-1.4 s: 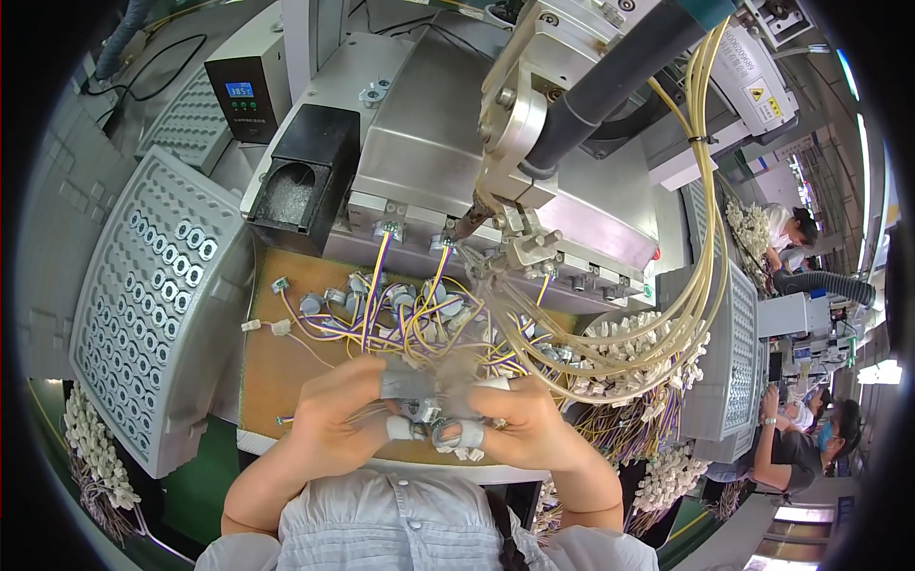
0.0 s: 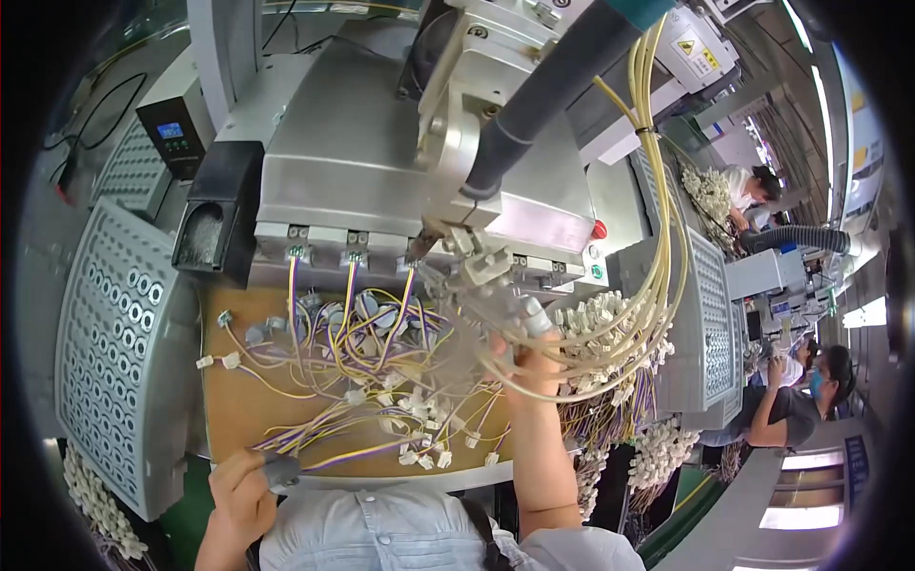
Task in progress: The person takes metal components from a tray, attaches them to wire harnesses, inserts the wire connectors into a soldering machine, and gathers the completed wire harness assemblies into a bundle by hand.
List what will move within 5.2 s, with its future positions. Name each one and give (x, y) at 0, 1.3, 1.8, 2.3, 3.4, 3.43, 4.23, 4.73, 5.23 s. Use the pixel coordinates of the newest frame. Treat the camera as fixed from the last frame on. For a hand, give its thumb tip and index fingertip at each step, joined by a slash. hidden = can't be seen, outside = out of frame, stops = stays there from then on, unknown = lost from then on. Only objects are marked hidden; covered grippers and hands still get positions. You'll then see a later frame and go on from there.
round metal component: hidden hidden (84, 342) (333, 442) (432, 391) (445, 389) hidden hidden hidden
yellow and purple wire harness: (472, 364) hidden hidden (448, 334) stops
yellow and purple wire harness: hidden (374, 356) (343, 370) (376, 405) (417, 407) (431, 403) hidden hidden (483, 336)
bundle of wire harnesses: (357, 433) (309, 432) (309, 432) hidden (328, 423) (332, 422) (361, 423) (340, 426) (340, 426)
left hand: (261, 475)/(270, 470) (74, 347)/(72, 325) (78, 348)/(62, 318) (329, 451)/(330, 412) (293, 443)/(284, 420) (280, 455)/(273, 437) (276, 441)/(272, 424) (506, 351)/(512, 322) (532, 326)/(533, 315)
right hand: (536, 305)/(506, 302) (345, 394)/(340, 393) (334, 403)/(331, 391) (363, 458)/(364, 444) (452, 413)/(440, 398) (471, 407)/(457, 394) (564, 292)/(526, 296) (574, 289)/(573, 298) (580, 288)/(575, 293)

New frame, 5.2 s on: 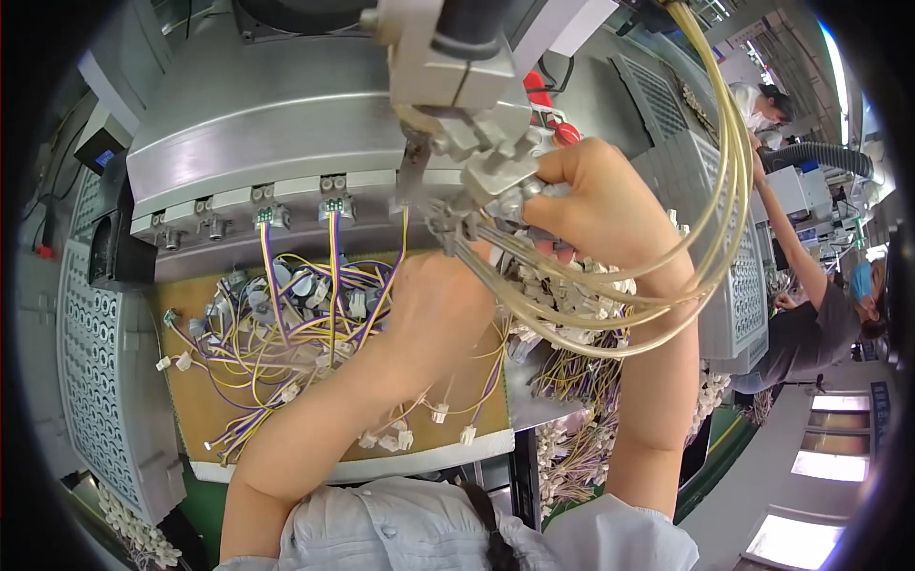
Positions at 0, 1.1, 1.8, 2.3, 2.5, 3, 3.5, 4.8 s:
yellow and purple wire harness: hidden hidden hidden hidden hidden hidden (257, 387) (182, 388)
bundle of wire harnesses: (272, 417) (291, 400) (262, 425) (265, 406) (258, 425) (257, 432) (207, 435) (207, 435)
left hand: (480, 269)/(480, 254) (240, 434)/(237, 411) (224, 459)/(201, 437) (233, 430)/(226, 412) (228, 434)/(208, 411) (242, 445)/(230, 435) (174, 438)/(155, 416) (156, 414)/(137, 375)
right hand: (531, 207)/(528, 216) (582, 237)/(589, 193) (340, 448)/(323, 425) (286, 358)/(264, 334) (290, 355)/(267, 328) (287, 371)/(271, 346) (286, 393)/(267, 375) (214, 404)/(211, 392)

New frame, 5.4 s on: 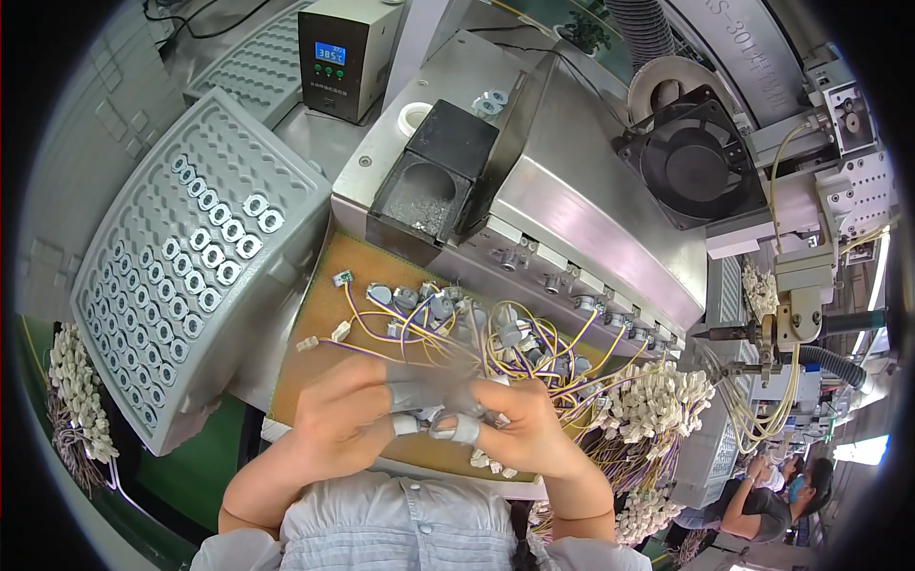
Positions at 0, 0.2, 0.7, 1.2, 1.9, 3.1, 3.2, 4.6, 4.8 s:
round metal component: (429, 418) (432, 430) (461, 373) (496, 269) (510, 260) stops
round metal component: hidden hidden hidden hidden (203, 202) (455, 428) (454, 428) (556, 285) (560, 284)
yellow and purple wire harness: (455, 364) (449, 369) (424, 359) (429, 322) (477, 322) stops
yellow and purple wire harness: hidden hidden hidden hidden (466, 372) (480, 379) (479, 379) (517, 341) (516, 339)
bundle of wire harnesses: (407, 428) (407, 428) (407, 428) (417, 417) (401, 435) hidden hidden (460, 422) (456, 414)
left hand: (400, 409)/(415, 387) (399, 421)/(422, 408) (400, 406)/(398, 373) (347, 413)/(352, 391) (223, 235)/(226, 198) (418, 422)/(440, 402) (417, 425)/(441, 405) (408, 418)/(412, 413) (386, 397)/(404, 387)
right hand: (442, 429)/(452, 412) (448, 438)/(449, 430) (449, 376)/(445, 371) (519, 273)/(477, 276) (465, 389)/(448, 371) (467, 432)/(477, 424) (469, 437)/(477, 429) (547, 311)/(516, 293) (579, 399)/(586, 383)

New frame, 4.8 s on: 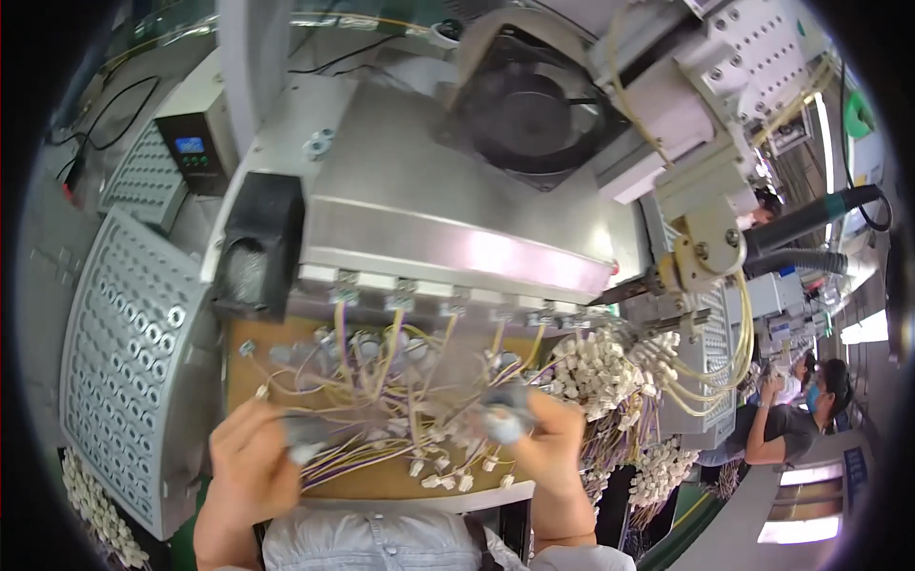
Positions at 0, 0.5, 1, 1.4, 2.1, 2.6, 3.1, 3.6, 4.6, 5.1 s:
round metal component: hidden hidden hidden hidden (95, 291) (363, 474) (384, 470) (411, 483) (450, 309) (450, 309)
yellow and purple wire harness: hidden hidden hidden (325, 413) (441, 431) (403, 419) (408, 423) (418, 426) (437, 369) (437, 369)
bundle of wire harnesses: (365, 453) (371, 449) (387, 448) (370, 456) (341, 468) hidden hidden hidden (380, 456) (343, 461)
left hand: (287, 453)/(293, 442) (297, 460)/(301, 449) (326, 456)/(326, 443) (303, 467)/(294, 449) (82, 297)/(75, 279) (349, 471)/(358, 448) (371, 478)/(375, 438) (362, 477)/(387, 468) (330, 454)/(306, 415) unknown
right hand: (483, 408)/(491, 388) (600, 345)/(608, 322) (612, 339)/(618, 321) (380, 469)/(374, 441) (477, 459)/(483, 448) (397, 464)/(392, 448) (406, 483)/(419, 467) (416, 478)/(409, 472) (491, 394)/(485, 363) (514, 419)/(507, 409)

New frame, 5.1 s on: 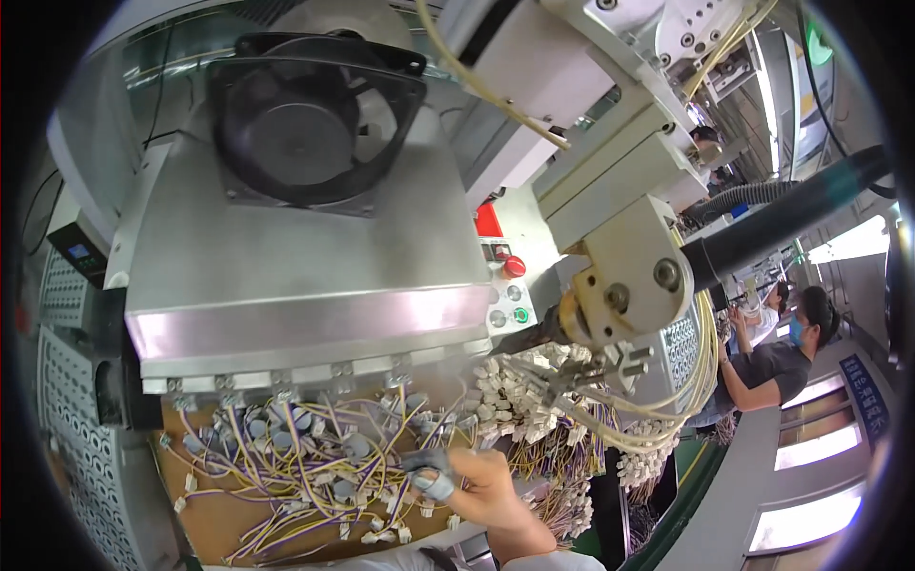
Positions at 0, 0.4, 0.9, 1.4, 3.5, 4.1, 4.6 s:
round metal component: hidden hidden hidden (160, 569) (284, 568) (302, 567) (319, 563)
yellow and purple wire harness: (397, 443) (396, 447) (355, 485) (336, 490) (297, 519) (311, 519) (314, 507)
right hand: (421, 477)/(413, 466) (413, 483)/(411, 474) (373, 525)/(367, 493) (373, 499)/(350, 485) (320, 570)/(319, 552) (336, 564)/(334, 551) (335, 547)/(326, 534)

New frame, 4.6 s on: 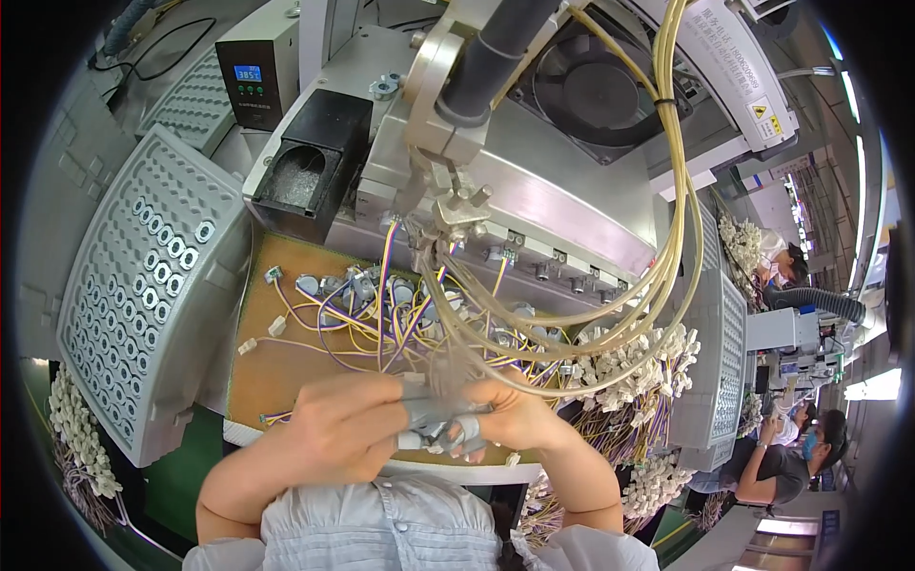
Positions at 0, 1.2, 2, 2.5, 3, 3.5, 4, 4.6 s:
round metal component: (443, 427) hidden hidden (547, 270) (547, 270) hidden hidden hidden
round metal component: hidden (106, 267) (187, 386) (358, 391) (424, 416) (428, 434) (455, 418) (547, 360)
yellow and purple wire harness: (452, 374) hidden hidden (520, 329) (520, 329) hidden hidden hidden
yellow and purple wire harness: hidden (344, 402) (357, 393) (432, 373) (452, 376) (452, 383) (448, 387) (502, 372)
bundle of wire harnesses: (341, 405) (341, 405) (341, 405) (341, 405) hidden hidden hidden (361, 411)
left hand: (385, 415)/(413, 405) (99, 276)/(100, 262) (191, 387)/(172, 351) (365, 407)/(367, 382) (410, 433)/(420, 400) (405, 434)/(422, 409) (404, 411)/(434, 398) (291, 453)/(300, 441)
right hand: (442, 425)/(432, 413) (339, 443)/(311, 421) (370, 435)/(345, 410) (474, 395)/(466, 374) (446, 444)/(454, 436) (447, 452)/(451, 444) (452, 427)/(446, 424) (566, 371)/(536, 355)

